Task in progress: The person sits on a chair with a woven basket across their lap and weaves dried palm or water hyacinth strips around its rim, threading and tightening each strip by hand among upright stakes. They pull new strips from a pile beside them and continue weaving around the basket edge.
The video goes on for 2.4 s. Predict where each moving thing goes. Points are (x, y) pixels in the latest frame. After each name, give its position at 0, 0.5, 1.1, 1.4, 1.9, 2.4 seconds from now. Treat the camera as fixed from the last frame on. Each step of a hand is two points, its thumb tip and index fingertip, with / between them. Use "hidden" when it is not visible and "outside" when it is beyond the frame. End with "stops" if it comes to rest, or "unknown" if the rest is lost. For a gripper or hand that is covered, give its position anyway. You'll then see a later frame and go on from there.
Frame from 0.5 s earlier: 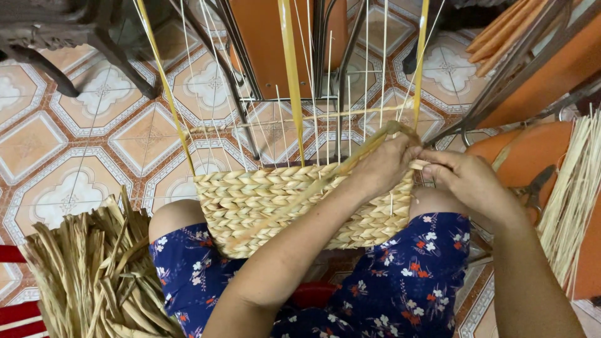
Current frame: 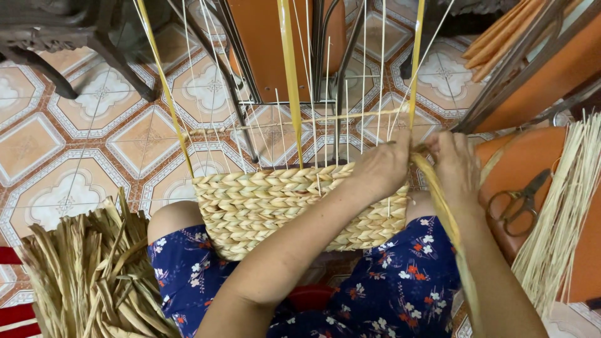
long dried water hyacinth strip: (448, 221) (438, 222) (446, 220) (438, 217) (323, 159) (492, 160)
thin dried water hyacinth strip: hidden (367, 107) (399, 154) (383, 166) (369, 237) (396, 242)
left hand: (404, 154)/(405, 152) (403, 148)/(400, 144) (397, 180)/(389, 174) (383, 196)/(386, 193) (371, 183)/(380, 175) (407, 160)/(402, 161)
right hand: (418, 157)/(425, 143) (415, 166)/(411, 149) (404, 167)/(406, 151) (415, 165)/(420, 145) (398, 145)/(400, 140) (410, 144)/(404, 141)

